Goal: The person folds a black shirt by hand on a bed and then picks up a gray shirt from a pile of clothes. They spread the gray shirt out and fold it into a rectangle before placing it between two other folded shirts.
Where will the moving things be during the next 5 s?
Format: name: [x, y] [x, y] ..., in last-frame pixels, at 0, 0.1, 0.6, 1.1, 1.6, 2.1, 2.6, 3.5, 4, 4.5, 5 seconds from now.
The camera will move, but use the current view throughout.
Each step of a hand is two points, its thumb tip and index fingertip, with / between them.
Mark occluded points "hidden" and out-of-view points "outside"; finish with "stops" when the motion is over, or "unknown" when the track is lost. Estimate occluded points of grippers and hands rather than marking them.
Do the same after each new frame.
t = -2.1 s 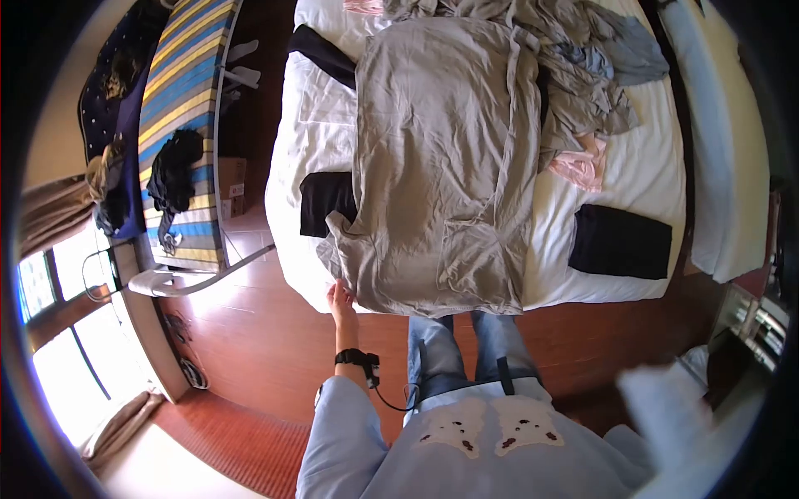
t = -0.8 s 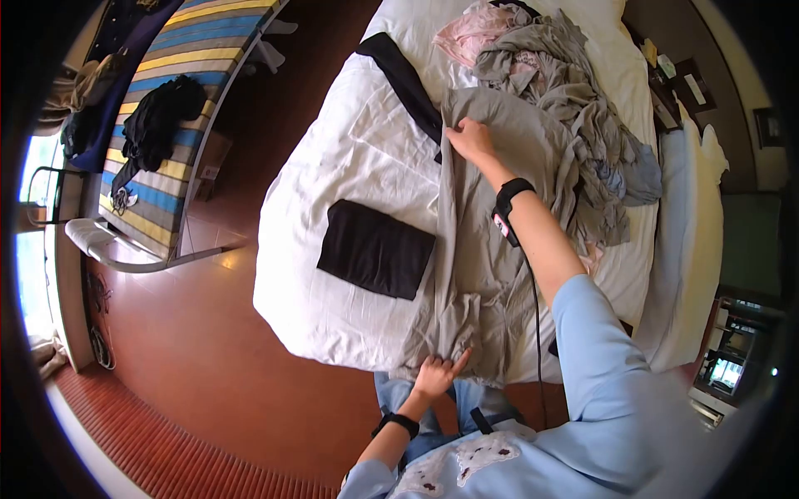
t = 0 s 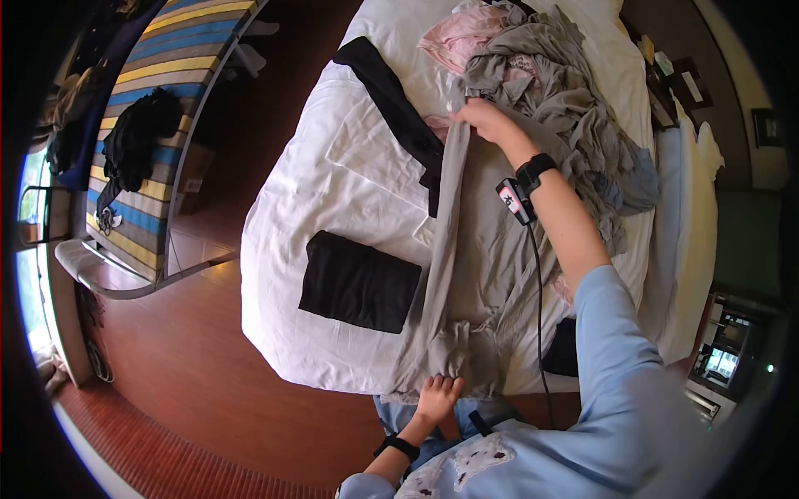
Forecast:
gray shirt: [484, 256] [484, 253] [494, 243] [499, 243] [498, 249] [494, 253] [478, 257] [486, 272] [498, 295] stops
left hand: [455, 390]/[456, 385] [457, 391]/[458, 386] [460, 405]/[465, 397] [447, 379]/[444, 367] [416, 370]/[403, 366] [410, 376]/[401, 377] [402, 392]/[393, 391] [393, 400]/[384, 390] [401, 411]/[399, 404] [399, 412]/[399, 403] [398, 413]/[392, 402]
right hand: [448, 114]/[450, 115] [460, 97]/[455, 99] [501, 93]/[497, 91] [502, 101]/[497, 100] [500, 131]/[492, 136] [491, 100]/[482, 102] [510, 252]/[509, 243] [483, 399]/[504, 379] [499, 412]/[505, 403] [489, 397]/[494, 389] [471, 369]/[466, 359]

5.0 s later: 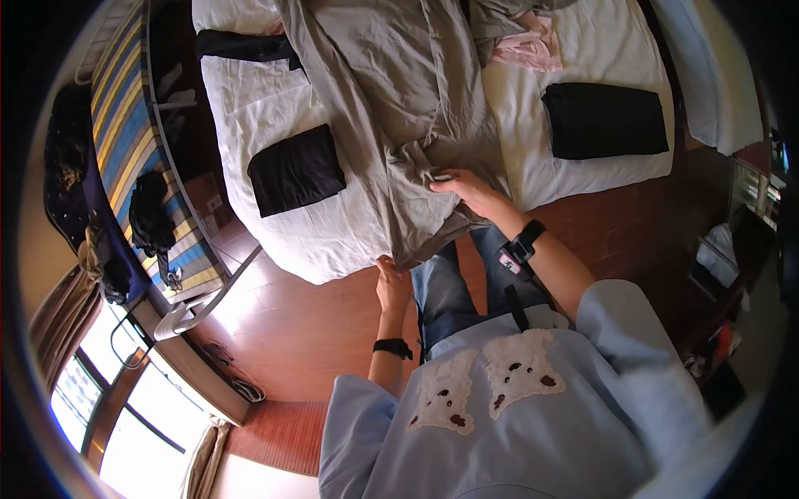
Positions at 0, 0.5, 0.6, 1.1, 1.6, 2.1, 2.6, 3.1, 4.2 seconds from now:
gray shirt: [406, 97] [409, 94] [409, 93] [404, 97] [405, 92] [409, 93] [404, 94] [388, 57] [398, 39]
left hand: [402, 268]/[388, 258] [432, 226]/[390, 214] [415, 221]/[392, 208] [336, 257]/[339, 234] [381, 235]/[389, 223] [461, 233]/[459, 201] [417, 247]/[415, 238] [329, 81]/[323, 78] outside
right hand: [430, 187]/[428, 180] [413, 228]/[404, 212] [409, 238]/[396, 217] [431, 211]/[413, 187] [428, 230]/[412, 213] [466, 165]/[470, 161] [473, 166]/[482, 161] [475, 102]/[481, 77] [469, 102]/[476, 85]

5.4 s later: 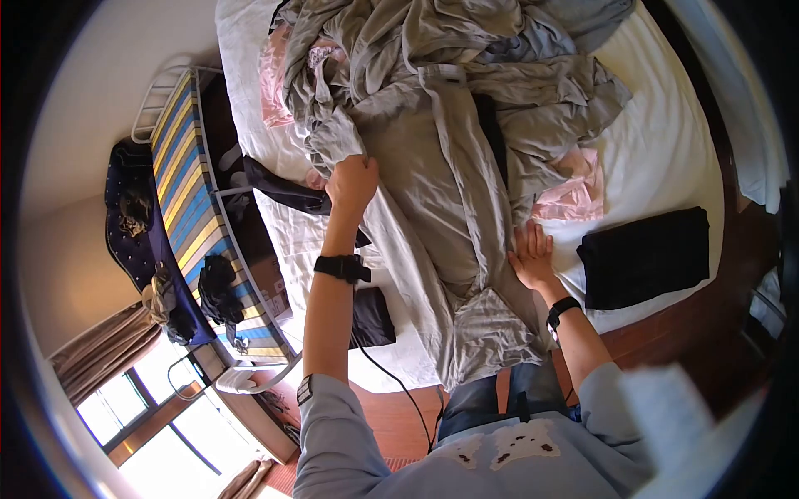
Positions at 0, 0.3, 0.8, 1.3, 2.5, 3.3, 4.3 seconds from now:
gray shirt: [437, 225] [439, 227] [449, 227] [452, 223] [442, 233] [458, 254] [452, 270]
left hand: [371, 159]/[363, 169] [434, 129]/[426, 136] [416, 97]/[414, 96] [408, 73]/[419, 74] [420, 339]/[419, 335] [452, 390]/[452, 385] [440, 396]/[442, 387]

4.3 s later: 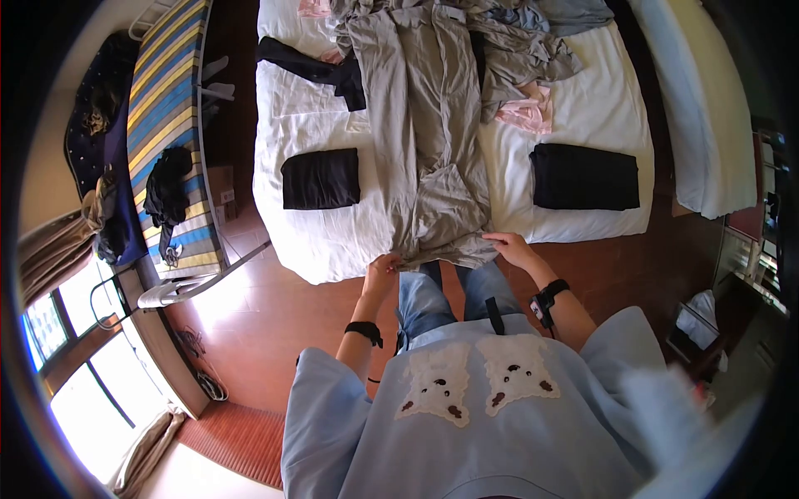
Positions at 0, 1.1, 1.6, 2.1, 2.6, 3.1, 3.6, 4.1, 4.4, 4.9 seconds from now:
gray shirt: [431, 135] [431, 130] [426, 130] [429, 150] [432, 176] [432, 221] [444, 274] [435, 198] [435, 186] [435, 183]
left hand: [395, 270]/[399, 257] [401, 256]/[407, 242] [398, 267]/[406, 255] [398, 295]/[405, 280] [375, 330]/[381, 311] [364, 378]/[369, 360] [372, 395]/[381, 377] [374, 246]/[380, 234] [381, 173]/[383, 170] [401, 230]/[398, 231]
right hand: [496, 247]/[485, 237] [481, 234]/[467, 228] [486, 246]/[476, 242] [501, 272]/[483, 269] [510, 296]/[496, 289] [524, 350]/[508, 332] [525, 365]/[504, 347] [495, 226]/[487, 230] [485, 161]/[479, 167] [484, 215]/[485, 215]

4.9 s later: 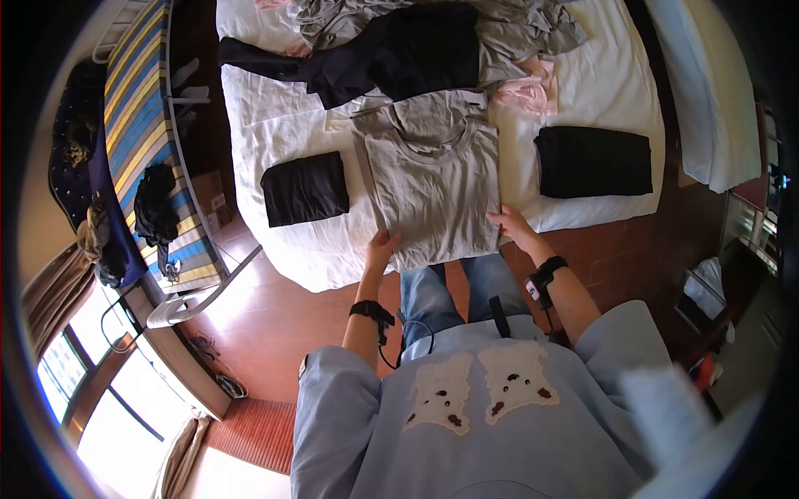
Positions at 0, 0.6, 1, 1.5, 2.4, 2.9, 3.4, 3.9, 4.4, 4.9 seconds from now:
left hand: [398, 236]/[395, 235] [404, 276]/[401, 273] [403, 272]/[401, 267] [406, 279]/[403, 272] [405, 283]/[403, 279] [397, 256]/[394, 255] [388, 201]/[384, 196] [389, 195]/[379, 185] [386, 203]/[381, 206] [383, 202]/[380, 200]
right hand: [487, 215]/[487, 212] [485, 244]/[488, 240] [488, 247]/[492, 246] [489, 258]/[496, 253] [490, 260]/[496, 262] [493, 227]/[498, 233] [488, 185]/[487, 179] [479, 176]/[481, 165] [481, 184]/[483, 184] [486, 178]/[493, 167]

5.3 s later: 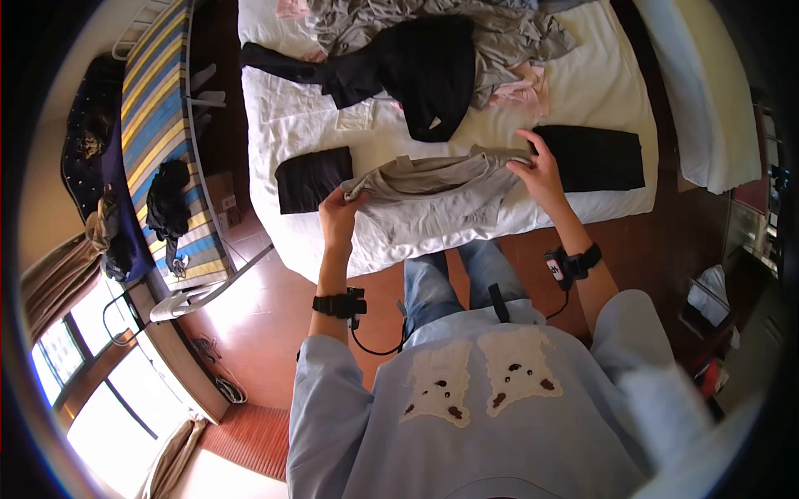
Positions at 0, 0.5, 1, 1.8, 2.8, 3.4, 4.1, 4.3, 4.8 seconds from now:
gray shirt: [434, 190] [434, 173] [430, 182] [431, 182] [418, 132] [415, 99] [420, 137] [421, 136] [424, 145]
left hand: [365, 195]/[361, 182] [371, 240]/[372, 227] [379, 220]/[376, 215] [382, 180]/[376, 165] [299, 66]/[297, 55] [271, 16]/[273, 4] [362, 159]/[363, 148] [372, 153]/[366, 149] [375, 176]/[359, 179]
right hand: [508, 165]/[517, 132] [518, 210]/[513, 177] [492, 186]/[494, 177] [475, 160]/[476, 142] [499, 27]/[494, 15] outside [491, 123]/[491, 115] [489, 123]/[489, 118] [487, 155]/[488, 152]

